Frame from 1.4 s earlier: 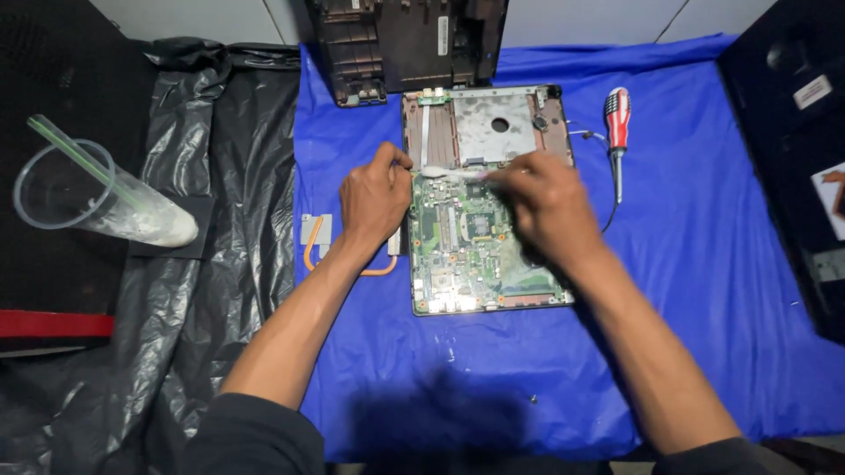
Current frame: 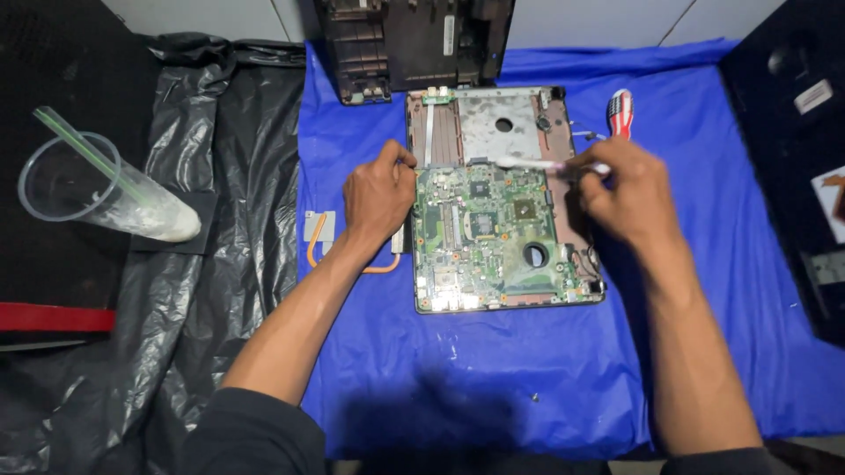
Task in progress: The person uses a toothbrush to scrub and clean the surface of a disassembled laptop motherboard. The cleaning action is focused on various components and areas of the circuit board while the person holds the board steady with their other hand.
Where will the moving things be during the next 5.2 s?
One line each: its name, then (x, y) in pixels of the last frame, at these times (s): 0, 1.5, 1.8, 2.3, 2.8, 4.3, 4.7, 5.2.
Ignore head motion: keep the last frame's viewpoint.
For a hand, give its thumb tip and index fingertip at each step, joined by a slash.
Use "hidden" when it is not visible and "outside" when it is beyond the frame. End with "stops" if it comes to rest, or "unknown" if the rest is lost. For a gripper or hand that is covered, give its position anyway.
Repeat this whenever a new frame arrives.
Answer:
white and pink toothbrush: (551, 165) (605, 183) (606, 185) (605, 190) (599, 191) (540, 169) (527, 164) (531, 167)
right hand: (583, 174)/(573, 168) (645, 184)/(626, 177) (639, 184)/(626, 178) (638, 187)/(625, 182) (638, 184)/(621, 182) (568, 177)/(564, 171) (556, 174)/(550, 167) (558, 176)/(551, 167)

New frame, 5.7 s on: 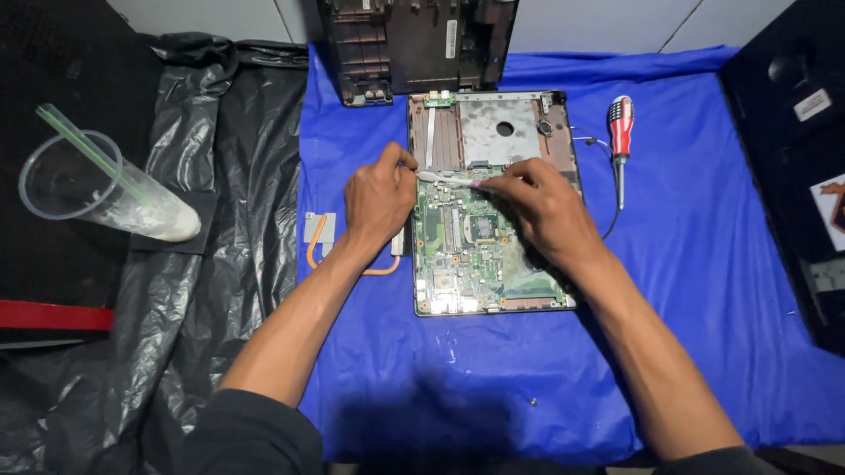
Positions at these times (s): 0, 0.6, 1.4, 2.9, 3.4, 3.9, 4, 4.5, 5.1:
white and pink toothbrush: (470, 182) (521, 167) (517, 173) (545, 162) (519, 166) (509, 179) (540, 166) (504, 173) (519, 169)
right hand: (503, 195)/(483, 189) (560, 179)/(540, 170) (551, 182)/(536, 175) (582, 168)/(571, 160) (555, 177)/(541, 169) (544, 187)/(534, 179) (567, 169)/(560, 165) (541, 189)/(524, 180) (556, 183)/(538, 173)

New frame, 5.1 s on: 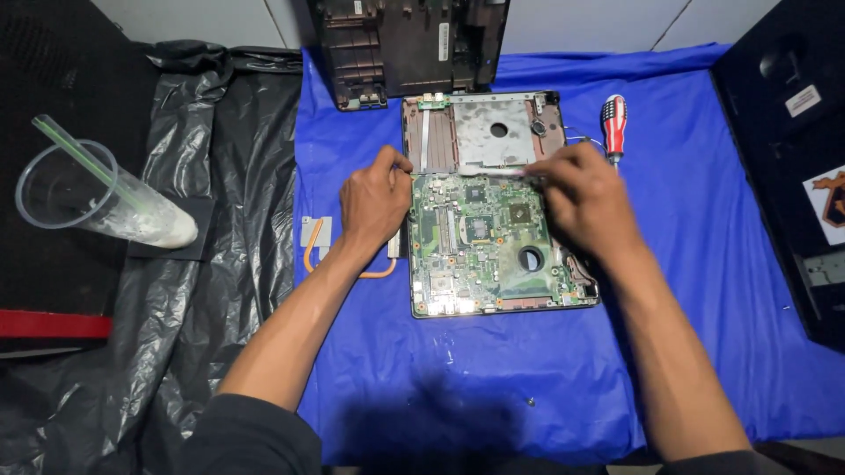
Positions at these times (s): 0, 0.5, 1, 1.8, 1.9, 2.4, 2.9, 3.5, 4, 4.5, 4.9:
white and pink toothbrush: (512, 170) (525, 163) (533, 163) (522, 170) (514, 170) (500, 182) (498, 186) (497, 191) (500, 180) (502, 177) (485, 187)
right hand: (548, 184)/(531, 174) (568, 184)/(542, 164) (585, 180)/(555, 164) (560, 180)/(535, 169) (551, 185)/(529, 173) (542, 191)/(514, 182) (539, 195)/(512, 190) (538, 192)/(520, 190) (537, 189)/(521, 182) (539, 187)/(520, 178) (524, 200)/(501, 189)

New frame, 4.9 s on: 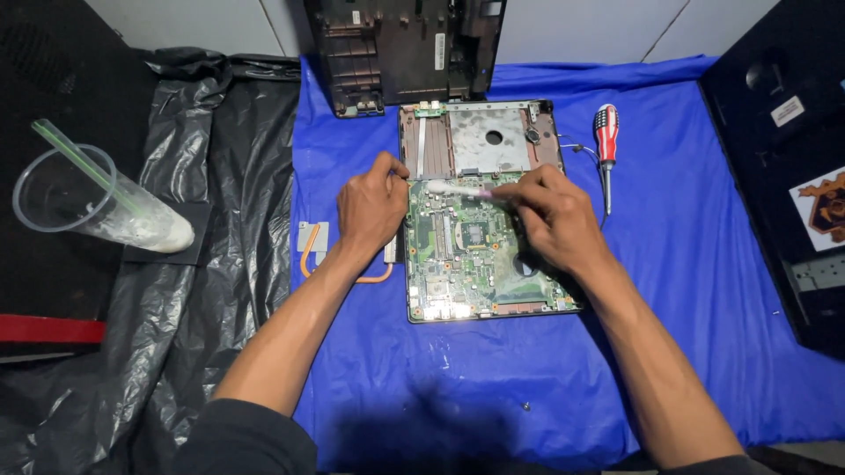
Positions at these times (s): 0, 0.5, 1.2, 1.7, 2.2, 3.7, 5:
white and pink toothbrush: (481, 193) (504, 191) (538, 179) (521, 179) (516, 180) (538, 180) (562, 187)
right hand: (519, 206)/(497, 196) (539, 195)/(525, 189) (575, 179)/(571, 175) (559, 182)/(552, 177) (549, 180)/(543, 175) (567, 177)/(566, 173) (586, 189)/(587, 181)

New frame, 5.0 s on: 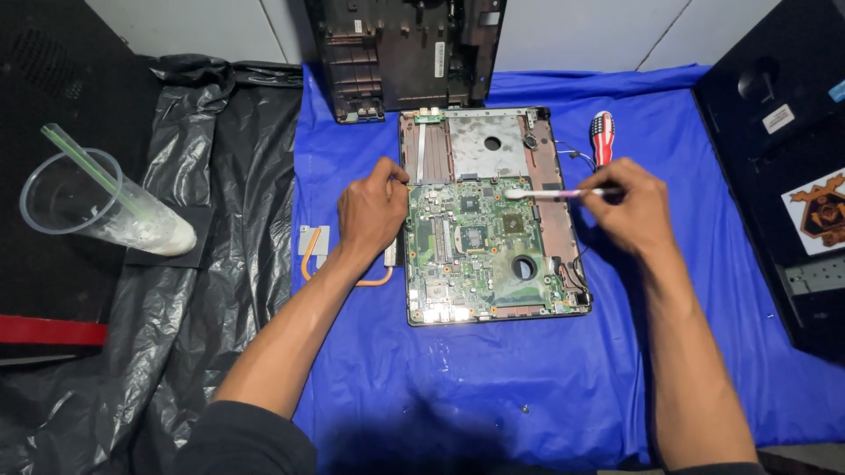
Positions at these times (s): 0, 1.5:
white and pink toothbrush: (560, 194) (487, 193)
right hand: (583, 196)/(584, 188) (533, 207)/(508, 194)

